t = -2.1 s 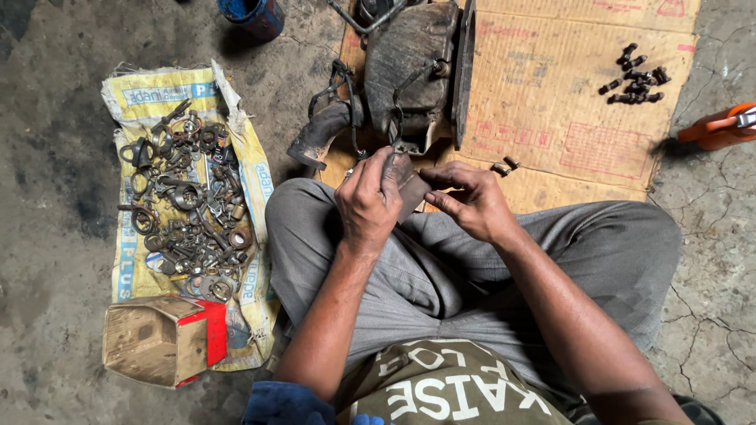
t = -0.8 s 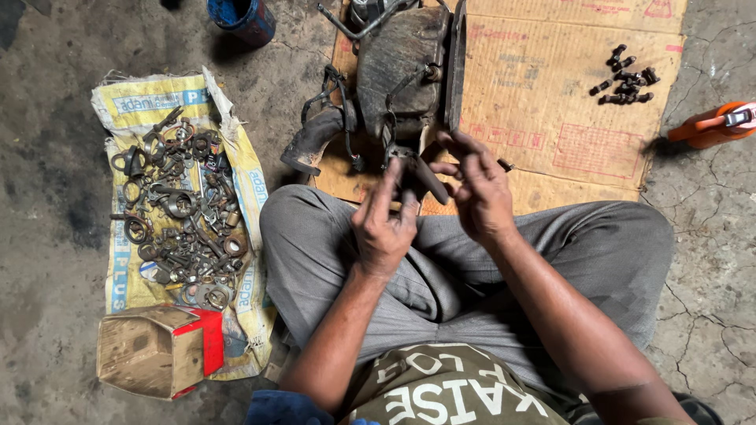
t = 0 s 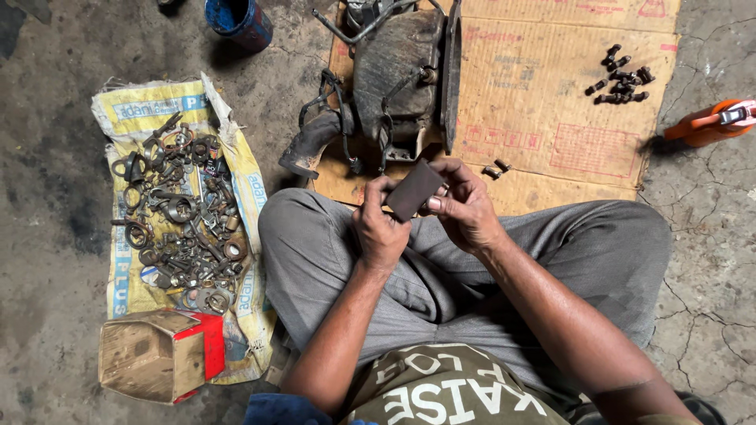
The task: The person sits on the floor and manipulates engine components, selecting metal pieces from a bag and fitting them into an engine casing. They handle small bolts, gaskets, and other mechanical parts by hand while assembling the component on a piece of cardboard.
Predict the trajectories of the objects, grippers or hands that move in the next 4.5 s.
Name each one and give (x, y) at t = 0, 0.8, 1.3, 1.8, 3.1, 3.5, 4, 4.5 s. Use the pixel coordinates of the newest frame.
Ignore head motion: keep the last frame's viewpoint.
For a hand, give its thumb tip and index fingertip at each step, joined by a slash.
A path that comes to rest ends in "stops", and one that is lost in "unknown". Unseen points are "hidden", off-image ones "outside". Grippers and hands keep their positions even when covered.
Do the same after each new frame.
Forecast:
dark brown sandpaper piece: (413, 190) (421, 192) (436, 191) (455, 171) (491, 108) (485, 126) (485, 125) (421, 21)
metal engine casing with oval flange: (398, 73) (398, 73) (398, 73) (398, 73) (387, 85) (382, 68) (378, 51) (379, 47)
left hand: (401, 205)/(391, 182) (429, 222)/(408, 161) (424, 219)/(423, 180) (436, 207)/(419, 185) (368, 116)/(340, 63) (362, 85)/(342, 33) (348, 64)/(336, 21) (360, 69)/(339, 18)
right hand: (432, 202)/(432, 170) (430, 196)/(431, 177) (433, 186)/(435, 177) (442, 172)/(457, 172) (487, 122)/(487, 106) (482, 132)/(483, 127) (480, 140)/(475, 124) (428, 65)/(407, 42)

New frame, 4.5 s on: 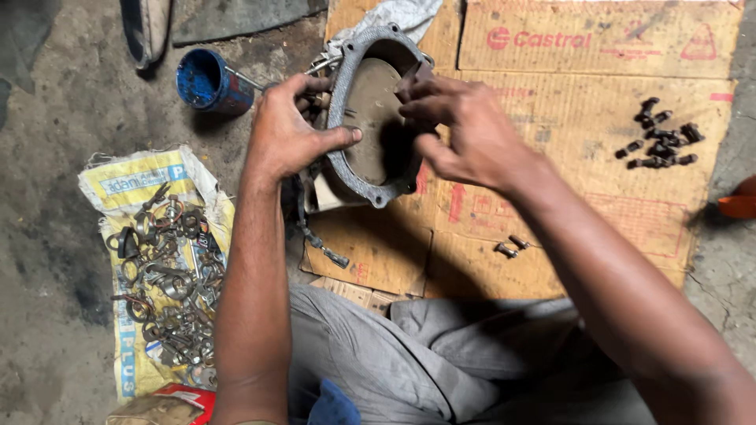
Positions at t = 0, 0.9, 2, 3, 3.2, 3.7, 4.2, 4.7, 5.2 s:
dark brown sandpaper piece: (415, 83) (375, 94) (385, 96) (380, 90) (380, 90) (391, 97) (380, 101) (386, 103) (385, 109)
metal engine casing with oval flange: (370, 118) (380, 124) (387, 127) (388, 122) (388, 123) (385, 128) (388, 128) stops
left hand: (355, 138)/(327, 82) (358, 121)/(343, 87) (362, 125)/(351, 82) (363, 122)/(349, 74) (364, 124)/(349, 74) (360, 130)/(343, 75) (364, 128)/(348, 79) (362, 137)/(345, 86) (367, 131)/(346, 81)
right hand: (429, 129)/(401, 110) (374, 128)/(370, 110) (381, 132)/(370, 115) (378, 136)/(371, 121) (379, 138)/(371, 121) (391, 136)/(379, 114) (382, 146)/(371, 121) (383, 140)/(375, 121) (382, 141)/(374, 130)

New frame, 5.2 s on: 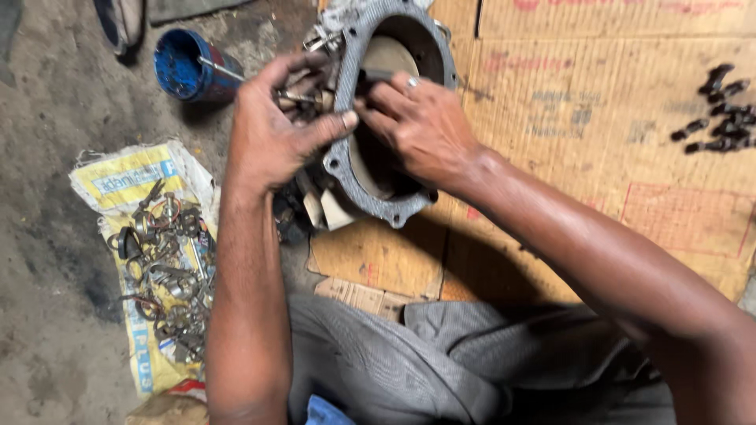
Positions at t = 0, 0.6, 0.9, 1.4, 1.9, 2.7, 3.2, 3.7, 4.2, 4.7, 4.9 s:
dark brown sandpaper piece: (374, 79) (379, 79) (391, 70) (473, 54) (488, 90) (511, 149) (562, 87) (513, 79) (499, 96) (453, 69) (447, 68)
metal engine casing with oval flange: (380, 116) (376, 118) (375, 111) (375, 117) (393, 111) (415, 135) (420, 123) (406, 110) (406, 110) (394, 116) (393, 119)
left hand: (353, 117)/(319, 52) (347, 122)/(317, 60) (348, 116)/(314, 49) (351, 129)/(318, 62) (415, 163)/(315, 101) (381, 172)/(331, 94) (380, 106)/(339, 30) (372, 79)/(364, 83) (377, 81)/(372, 85) (370, 83)/(360, 93) (375, 82)/(359, 96)
right hand: (374, 120)/(363, 107) (373, 119)/(363, 103) (395, 101)/(379, 93) (489, 41)/(465, 45) (475, 22)/(476, 50) (526, 80)/(525, 115) (546, 112)/(550, 95) (499, 70)/(497, 73) (495, 65)/(492, 82) (434, 66)/(453, 27) (406, 75)/(436, 38)

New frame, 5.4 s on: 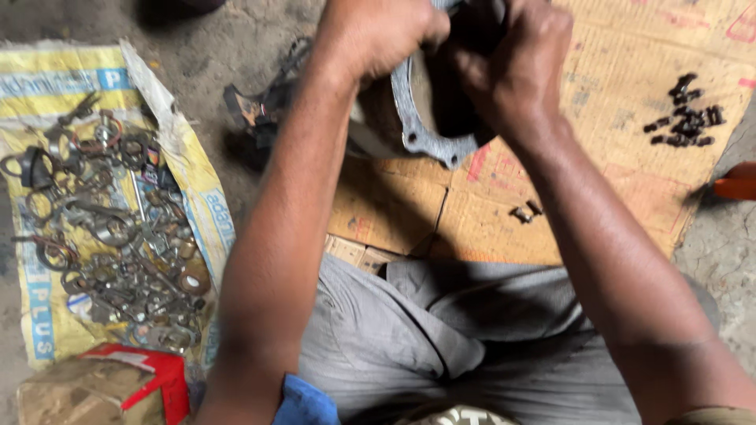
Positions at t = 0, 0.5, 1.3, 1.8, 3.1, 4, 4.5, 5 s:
dark brown sandpaper piece: (482, 29) (476, 18) (480, 24) (489, 20) (480, 20) (485, 20) (483, 20) (486, 10)
metal engine casing with oval flange: (439, 73) (446, 67) (448, 71) (451, 69) (454, 65) (453, 63) (453, 66) (458, 58)
left hand: (434, 31)/(415, 28) (438, 24)/(413, 12) (441, 31)/(399, 23) (438, 32)/(400, 16) (433, 32)/outside (434, 33)/outside (446, 19)/outside (453, 16)/outside
right hand: (460, 37)/(478, 12) (455, 31)/(476, 8) (461, 43)/(486, 20) (469, 20)/(484, 28) (465, 35)/(484, 5) (456, 21)/outside (450, 37)/outside (480, 22)/(487, 5)

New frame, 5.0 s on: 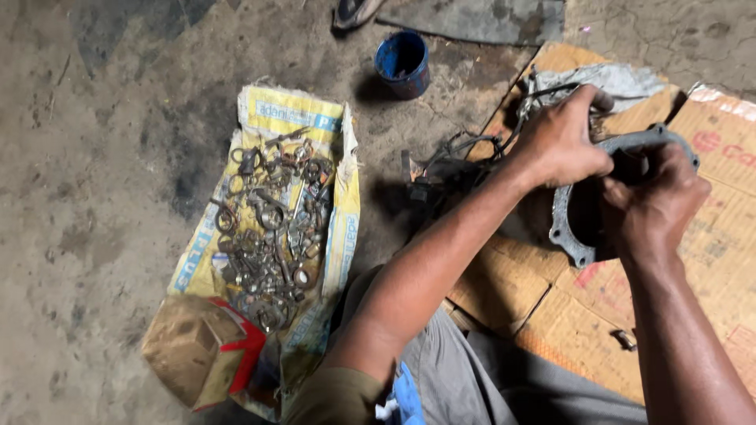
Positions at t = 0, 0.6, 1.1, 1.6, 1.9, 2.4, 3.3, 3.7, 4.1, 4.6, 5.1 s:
dark brown sandpaper piece: (632, 169) (639, 170) (626, 172) (639, 170) (653, 185) (650, 192) (629, 164) (620, 168) (632, 163) (616, 167) (635, 156)
metal engine casing with oval flange: (597, 195) (603, 197) (582, 200) (590, 195) (591, 190) (592, 188) stops
left hand: (603, 165)/(604, 103) (607, 165)/(606, 104) (600, 176)/(593, 104) (589, 170)/(601, 105) (580, 167)/(592, 106) (587, 169)/(598, 102) (578, 169)/(589, 107) (585, 169)/(598, 105) (585, 165)/(595, 100) (590, 168)/(604, 102) (588, 165)/(597, 104)
right hand: (623, 175)/(634, 166) (622, 187)/(636, 174) (591, 169)/(621, 163) (604, 161)/(625, 155) (618, 182)/(643, 180) (613, 193)/(630, 180) (598, 187)/(608, 167) (601, 200)/(607, 179) (597, 188)/(609, 170) (594, 200)/(605, 175) (610, 181)/(619, 162)

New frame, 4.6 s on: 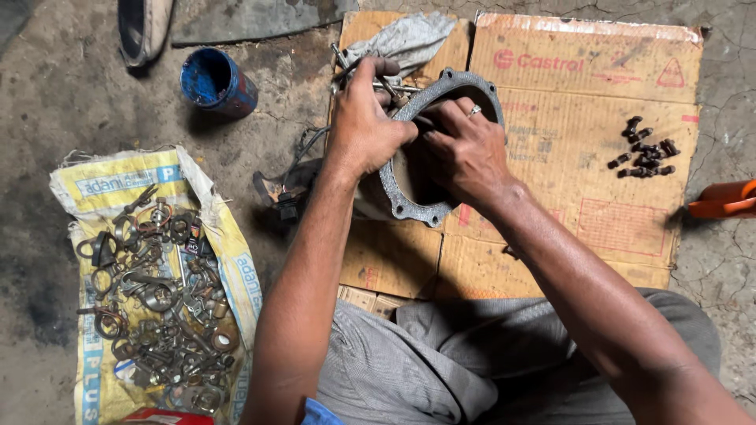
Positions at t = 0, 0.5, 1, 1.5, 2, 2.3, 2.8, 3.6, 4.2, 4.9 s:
dark brown sandpaper piece: (428, 120) (440, 104) (435, 107) (440, 113) (444, 113) (435, 119) (437, 116) (437, 116) (443, 112) (444, 121)
right hand: (427, 156)/(423, 132) (432, 133)/(431, 114) (425, 144)/(429, 126) (432, 148)/(425, 122) (430, 147)/(425, 128) (433, 168)/(424, 142) (424, 148)/(421, 130) (427, 153)/(422, 129) (429, 145)/(426, 121) (429, 139)/(438, 118)

